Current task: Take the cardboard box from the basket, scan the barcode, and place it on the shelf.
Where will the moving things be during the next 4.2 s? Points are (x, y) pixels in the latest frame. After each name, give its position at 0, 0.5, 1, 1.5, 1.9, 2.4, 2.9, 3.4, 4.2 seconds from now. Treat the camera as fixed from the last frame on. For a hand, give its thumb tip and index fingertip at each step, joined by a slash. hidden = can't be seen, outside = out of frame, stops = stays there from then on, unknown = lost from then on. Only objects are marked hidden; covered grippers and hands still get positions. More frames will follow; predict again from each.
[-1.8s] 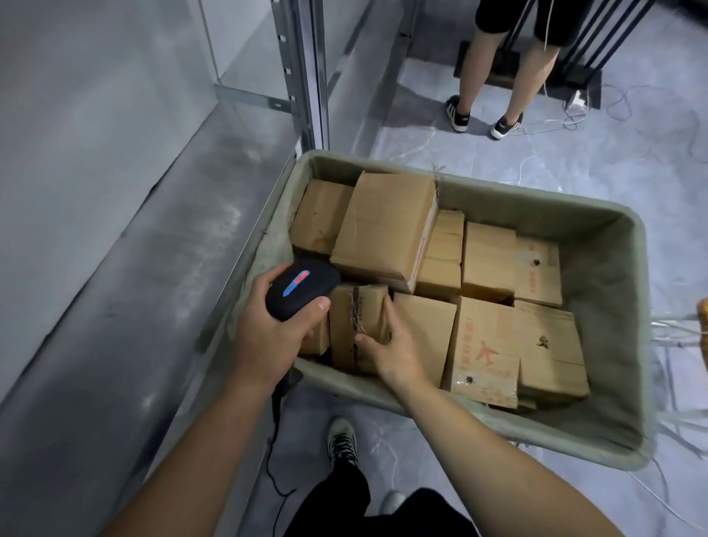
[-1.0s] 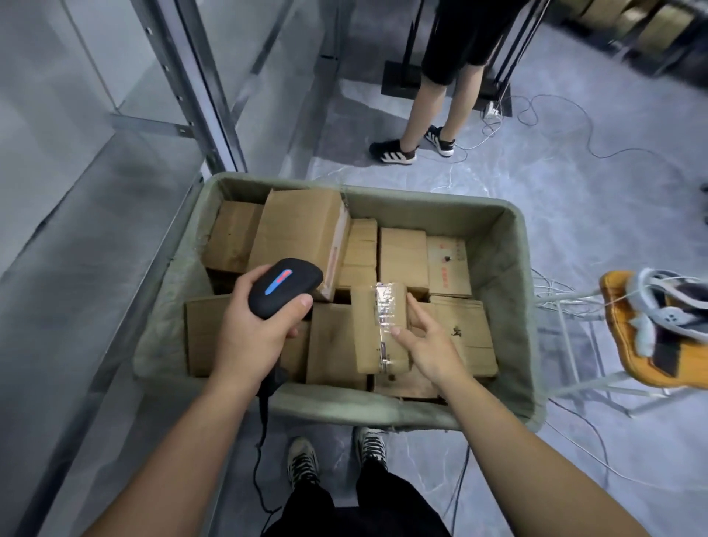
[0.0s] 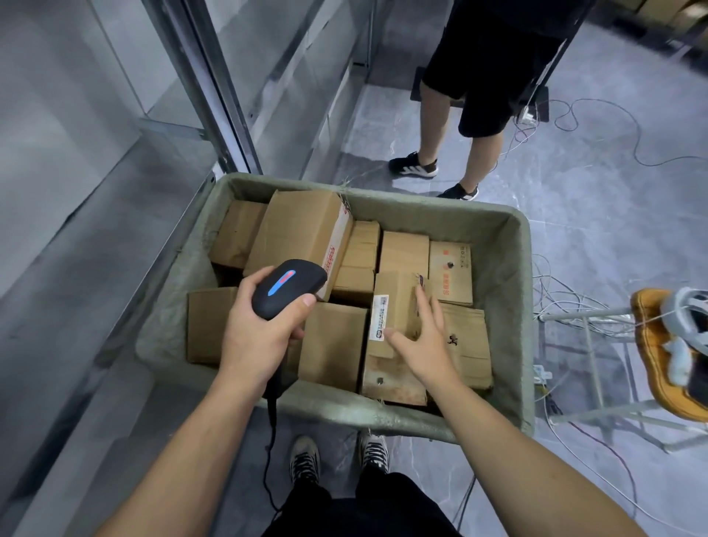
black barcode scanner: (289, 287) (311, 284) (320, 283) (319, 299) (307, 314) (224, 430) outside outside hidden
small cardboard box with printed tape: (394, 314) (423, 317) (435, 316) (410, 323) (396, 312) (364, 327) (327, 397) outside hidden
left hand: (311, 299)/(283, 271) (333, 298)/(306, 267) (342, 298)/(316, 267) (344, 313)/(311, 282) (335, 334)/(300, 293) (254, 480)/(222, 383) outside/(203, 485) outside unknown
right hand: (387, 330)/(419, 282) (413, 327)/(448, 287) (431, 326)/(457, 291) (416, 345)/(437, 299) (408, 334)/(423, 284) (396, 336)/(395, 267) (370, 343)/(322, 273) (373, 380)/(312, 298) outside

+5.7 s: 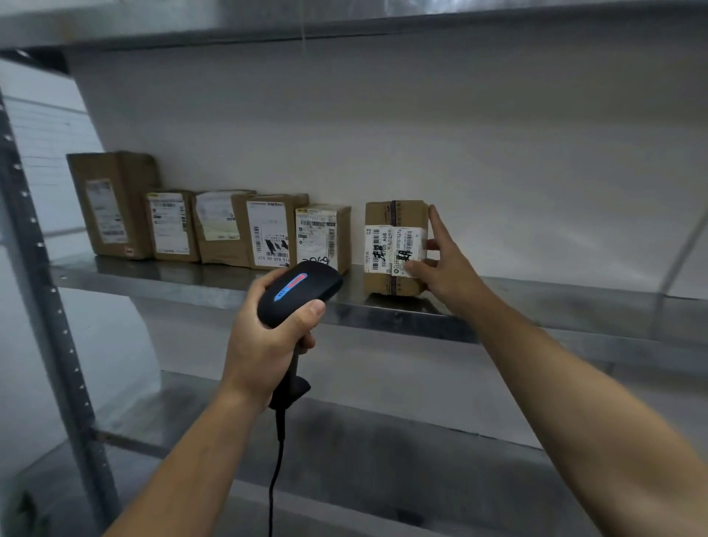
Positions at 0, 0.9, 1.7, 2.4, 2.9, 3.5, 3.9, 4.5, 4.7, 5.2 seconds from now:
black barcode scanner: (299, 291) (293, 267) (331, 271) (599, 416) outside outside outside outside outside outside
small cardboard box with printed tape: (395, 248) (363, 237) (339, 229) hidden hidden hidden hidden hidden hidden hidden
left hand: (317, 306)/(295, 272) (309, 278)/(289, 253) (336, 281)/(336, 256) (626, 458)/(606, 392) outside outside outside outside outside outside
right hand: (406, 265)/(431, 204) (370, 248)/(396, 194) (405, 252)/(432, 212) outside outside outside outside outside outside outside

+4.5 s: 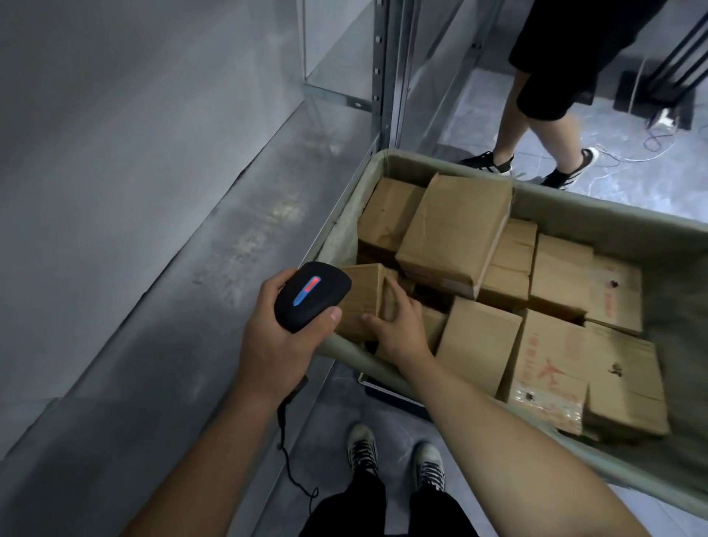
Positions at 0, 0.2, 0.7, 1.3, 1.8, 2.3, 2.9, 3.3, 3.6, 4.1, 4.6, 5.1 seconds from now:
black barcode scanner: (312, 295) (324, 297) (449, 293) (523, 317) (537, 314) (550, 315) (533, 330) (551, 331) (557, 339) (538, 366) (540, 535) outside
small cardboard box with large white label: (361, 300) (380, 305) (522, 333) (582, 347) (568, 340) (593, 350) (588, 344) (577, 363) (566, 360) (569, 327) (609, 349) (581, 419)
left hand: (338, 314)/(307, 272) (353, 316)/(320, 274) (488, 317)/(439, 268) (570, 345)/(500, 285) (579, 336)/(519, 281) (589, 339)/(532, 285) (578, 356)/(510, 296) (590, 356)/(533, 300) (613, 371)/(529, 304) (587, 398)/(512, 329) outside/(522, 469) outside
right hand: (365, 315)/(387, 276) (388, 320)/(409, 276) (538, 356)/(561, 299) (584, 358)/(613, 314) (553, 356)/(595, 307) (597, 358)/(630, 312) (580, 363)/(625, 314) (588, 372)/(607, 330) (576, 377)/(597, 332) (578, 347)/(622, 295) (591, 355)/outside (583, 441)/(690, 377)

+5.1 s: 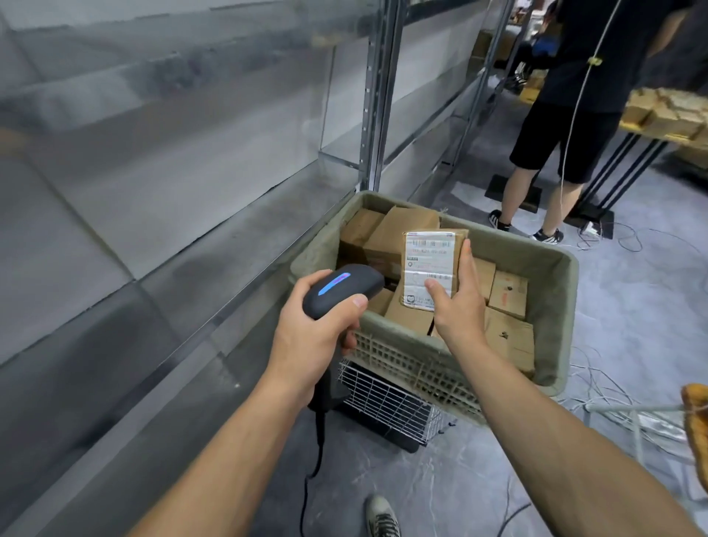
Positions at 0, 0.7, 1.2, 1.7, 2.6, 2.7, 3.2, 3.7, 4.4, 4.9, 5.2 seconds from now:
black barcode scanner: (342, 289) (280, 283) outside hidden hidden hidden hidden hidden outside (278, 192) (369, 209)
small cardboard box with large white label: (431, 269) (367, 219) (143, 136) hidden hidden hidden hidden hidden hidden hidden hidden
left hand: (362, 301)/(344, 276) (324, 289)/(265, 261) outside unknown
right hand: (432, 278)/(469, 239) (365, 230)/(392, 172) (150, 162)/(190, 29) unknown

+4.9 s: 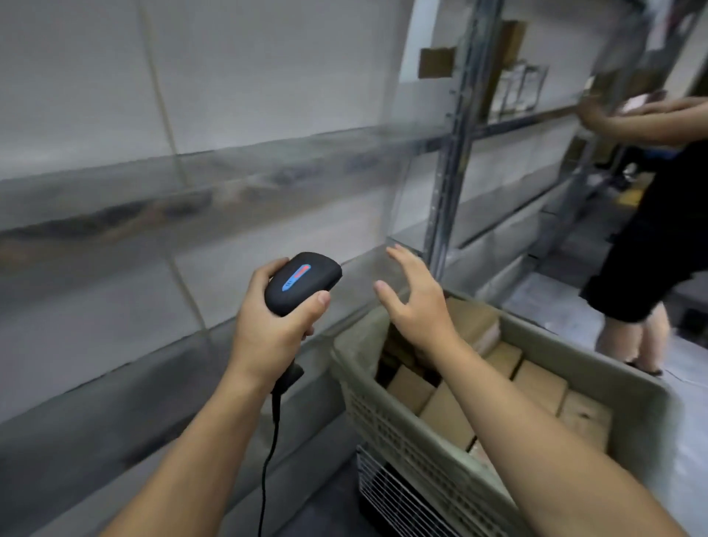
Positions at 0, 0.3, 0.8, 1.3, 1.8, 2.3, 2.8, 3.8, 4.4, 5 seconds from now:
black barcode scanner: (302, 281) (389, 304) (420, 317) (447, 333) (449, 327) (460, 318) (478, 314) (477, 313) (486, 314) (495, 319)
cardboard box with red print: (482, 454) (482, 454) (482, 454) (482, 454) (507, 455) (525, 418) (550, 370) (556, 381) (549, 391) (544, 387)
left hand: (325, 298)/(297, 262) (411, 321)/(387, 290) (438, 330)/(419, 305) (460, 348)/(449, 325) (459, 339)/(452, 319) (469, 328)/(464, 311) (488, 322)/(479, 308) (486, 322)/(478, 304) (495, 323)/(488, 303) (509, 329)/(493, 311)
right hand: (376, 283)/(387, 253) (450, 331)/(461, 306) (478, 369)/(494, 353) (485, 420)/(522, 419) (477, 435)/(519, 420) (509, 402)/(543, 389) (549, 362)/(576, 353) (521, 371)/(574, 364) (558, 393)/(580, 387) (551, 393)/(571, 376)

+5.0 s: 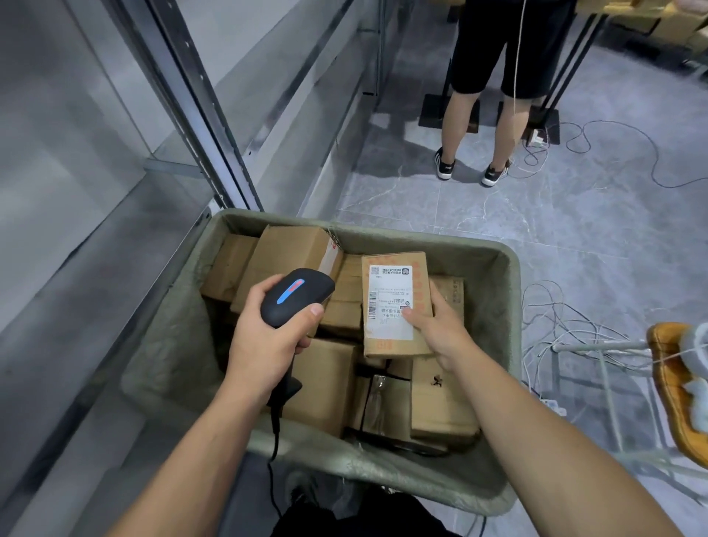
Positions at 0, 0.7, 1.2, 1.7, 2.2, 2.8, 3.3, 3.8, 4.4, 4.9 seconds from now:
black barcode scanner: (297, 296) (204, 444) outside outside outside outside outside outside outside outside
cardboard box with red print: (396, 303) (347, 323) (341, 357) (387, 389) (416, 385) (405, 393) (399, 378) (374, 369) (351, 386) (339, 388)
left hand: (317, 309)/(293, 277) (231, 503)/(211, 395) outside outside outside outside outside outside outside unknown
right hand: (403, 315)/(419, 279) (369, 317)/(357, 237) (365, 338)/(333, 243) (404, 358)/(359, 261) (429, 351)/(389, 248) (422, 362)/(377, 256) (414, 348)/(371, 245) (395, 348)/(368, 245) (374, 372)/(380, 262) (368, 371)/(372, 277)

